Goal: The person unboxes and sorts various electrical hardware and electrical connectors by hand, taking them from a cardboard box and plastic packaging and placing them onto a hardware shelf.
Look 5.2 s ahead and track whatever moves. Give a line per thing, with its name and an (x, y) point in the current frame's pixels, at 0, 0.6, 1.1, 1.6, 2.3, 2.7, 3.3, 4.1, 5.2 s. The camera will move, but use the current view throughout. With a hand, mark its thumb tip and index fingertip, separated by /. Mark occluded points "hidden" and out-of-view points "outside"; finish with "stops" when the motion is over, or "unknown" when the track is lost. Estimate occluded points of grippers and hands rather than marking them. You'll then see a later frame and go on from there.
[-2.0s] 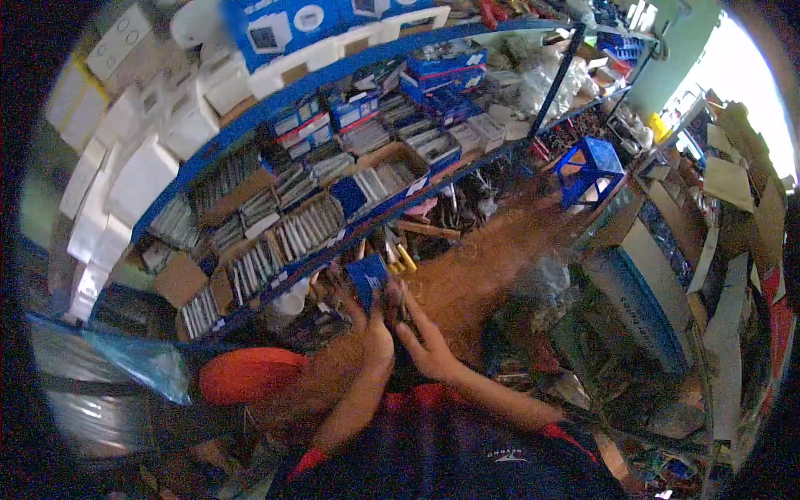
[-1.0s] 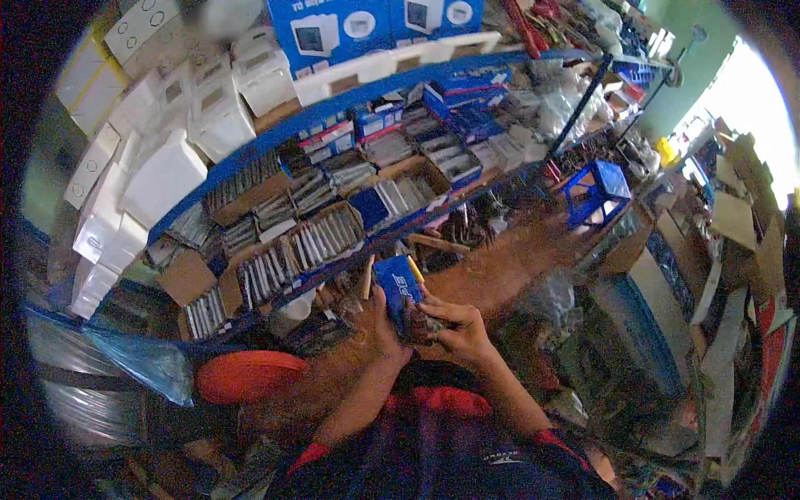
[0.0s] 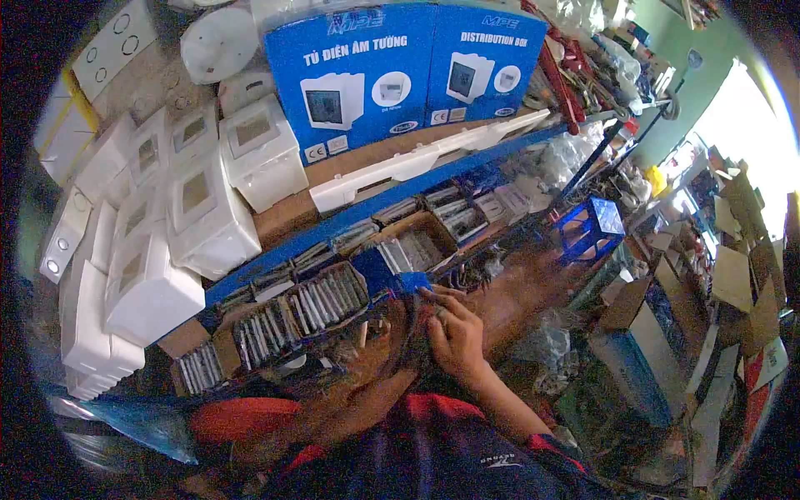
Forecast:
small blue MPE cardboard box: (411, 297) (429, 300) (389, 310) (389, 300) (404, 340) (407, 331) (428, 301) (530, 202) hidden
left hand: (398, 321)/(422, 308) (406, 309)/(416, 287) (402, 313)/(390, 284) (385, 309)/(368, 282) (412, 344)/(383, 303) (402, 334)/(382, 303) (419, 310)/(400, 281) (510, 244)/(500, 234) (500, 259)/(485, 256)
right hand: (433, 320)/(428, 305) (425, 289)/(438, 258) (404, 315)/(409, 273) (408, 344)/(418, 302) (409, 337)/(400, 310) (416, 314)/(420, 292) (441, 322)/(432, 324) (534, 218)/(536, 211) (504, 183)/(506, 176)

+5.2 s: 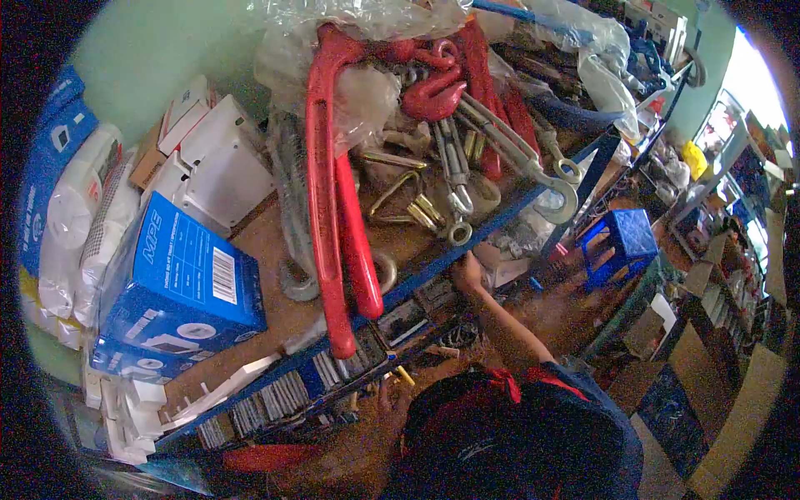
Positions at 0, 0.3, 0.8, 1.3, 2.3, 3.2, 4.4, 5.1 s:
small clear plastic bag: hidden hidden hidden (516, 247) (523, 262) (296, 427) (276, 433) (272, 439)
bunch of white electrical connectors: hidden hidden hidden hidden hidden (296, 439) (275, 434) (273, 439)
left hand: (406, 391)/(395, 381) (410, 390)/(397, 379) (415, 389)/(406, 378) (413, 394)/(404, 385) (406, 407)/(396, 389) (297, 433)/(292, 423) (257, 427)/(275, 419) (261, 433)/(268, 430)
right hand: (450, 261)/(454, 249) (446, 265)/(454, 252) (501, 289)/(510, 285) (513, 257)/(530, 242) (533, 272)/(536, 261) (321, 439)/(324, 427) (281, 438)/(287, 426) (281, 442)/(284, 429)

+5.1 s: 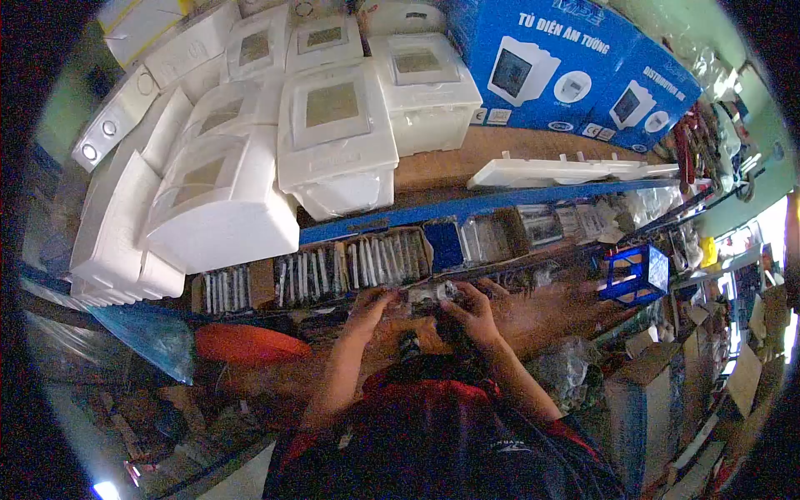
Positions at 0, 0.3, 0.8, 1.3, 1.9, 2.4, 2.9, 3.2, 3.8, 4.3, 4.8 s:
small clear plastic bag: (425, 299) (418, 277) (390, 257) (390, 255) (473, 235) (439, 256) stops
bunch of white electrical connectors: (440, 295) (422, 278) (387, 262) (375, 276) (379, 268) (392, 259) stops
white electrical connector: hidden hidden hidden hidden hidden hidden hidden (391, 266) (433, 325) (459, 322) (475, 397)
left hand: (393, 292)/(396, 291) (371, 268)/(385, 266) (357, 253)/(374, 243) (363, 266)/(375, 256) (373, 270)/(371, 260) (387, 272)/(376, 259) (389, 271)/(378, 256) (394, 274)/(383, 267) (434, 334)/(434, 318) (450, 331)/(455, 309) (461, 404)/(476, 384)
right hand: (444, 303)/(448, 288) (442, 279)/(446, 266) (412, 253)/(413, 237) (412, 239)/(413, 230) (486, 241)/(484, 235) (477, 311)/(476, 303) (474, 325)/(475, 315) (495, 332)/(499, 312) (444, 317)/(445, 295) (487, 352)/(486, 340) (485, 406)/(495, 387)

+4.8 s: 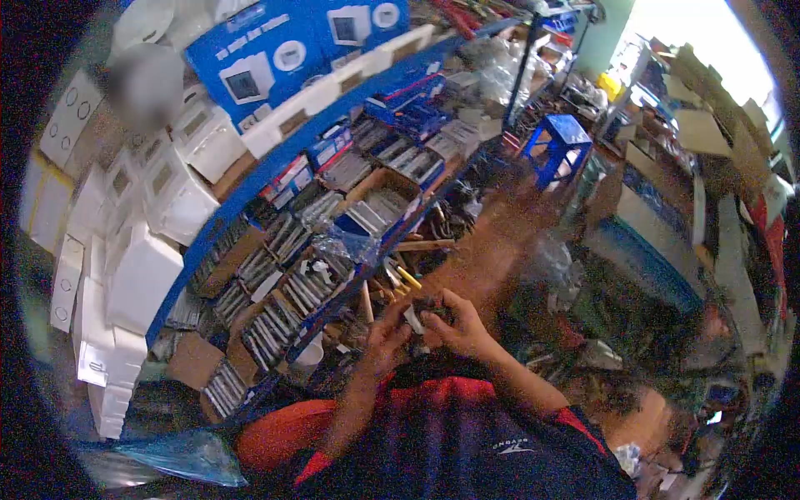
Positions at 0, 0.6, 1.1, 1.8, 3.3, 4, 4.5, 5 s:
white electrical connector: (415, 317) (466, 373) (433, 266) (448, 178) (346, 326) (330, 337) (325, 343) (355, 350)
left hand: (412, 332)/(412, 308) (462, 381)/(465, 367) (433, 281)/(429, 261) (456, 175)/(443, 172) (344, 328)/(345, 309) (320, 335)/(323, 327) (333, 347)/(324, 333) (357, 364)/(347, 339)
right hand: (425, 317)/(422, 296) (479, 393)/(478, 366) (444, 269)/(441, 265) (450, 162)/(445, 162) (364, 351)/(332, 326) (384, 341)/(376, 333) (355, 351)/(337, 319) (360, 354)/(357, 334)

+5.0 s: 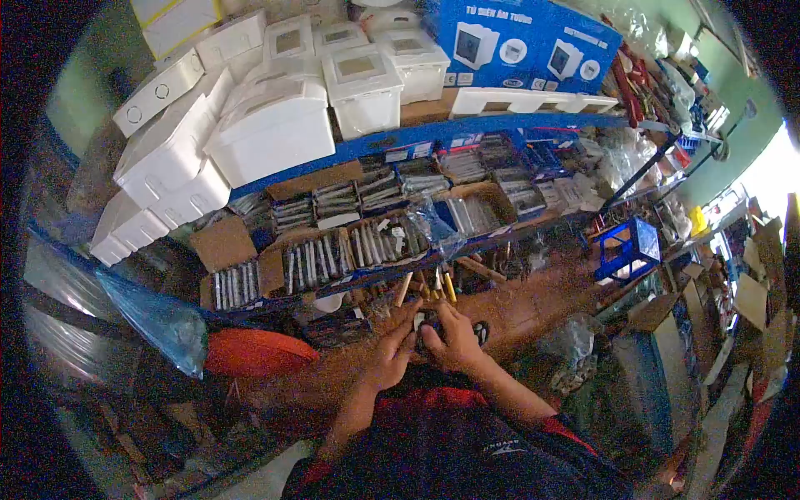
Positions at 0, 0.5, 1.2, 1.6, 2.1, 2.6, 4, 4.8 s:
white electrical connector: (420, 321) (427, 328) (437, 342) (436, 341) (435, 341) (429, 326) (442, 276) hidden
left hand: (416, 335)/(418, 308) (423, 339)/(422, 316) (432, 353)/(431, 332) (434, 353)/(428, 333) (433, 349)/(431, 330) (426, 344)/(415, 319) (449, 284)/(441, 277) (406, 245)/(382, 226)
right hand: (423, 328)/(430, 309) (436, 324)/(435, 321) (447, 333)/(443, 329) (473, 313)/(472, 313) (449, 313)/(438, 304) (449, 315)/(442, 290) (454, 283)/(452, 273) (491, 295)/(490, 294)

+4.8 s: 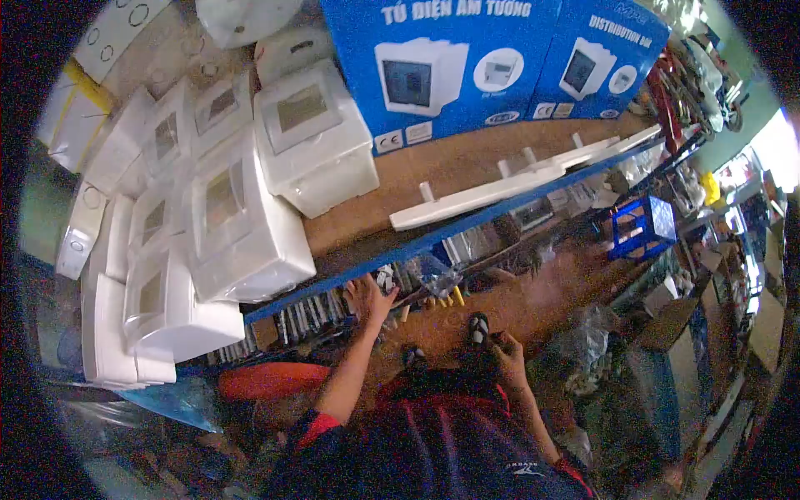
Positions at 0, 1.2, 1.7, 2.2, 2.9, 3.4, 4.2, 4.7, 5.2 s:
white electrical connector: hidden (408, 366) (411, 367) (398, 384) (415, 377) (408, 383) (402, 376) (408, 387) (412, 386)
left hand: (395, 290)/(365, 272) (409, 383)/(400, 362) (410, 389)/(398, 363) (403, 383)/(400, 366) (404, 388)/(406, 369) (399, 386)/(404, 369) (400, 381)/(407, 364) stops
right hand: (490, 344)/(489, 341) (420, 349)/(418, 332) (428, 361)/(423, 367) (410, 370)/(412, 355) (434, 358)/(422, 351) (414, 397)/(408, 374) (417, 390)/(419, 375) (415, 382)/(415, 365) (416, 385)/(418, 367)

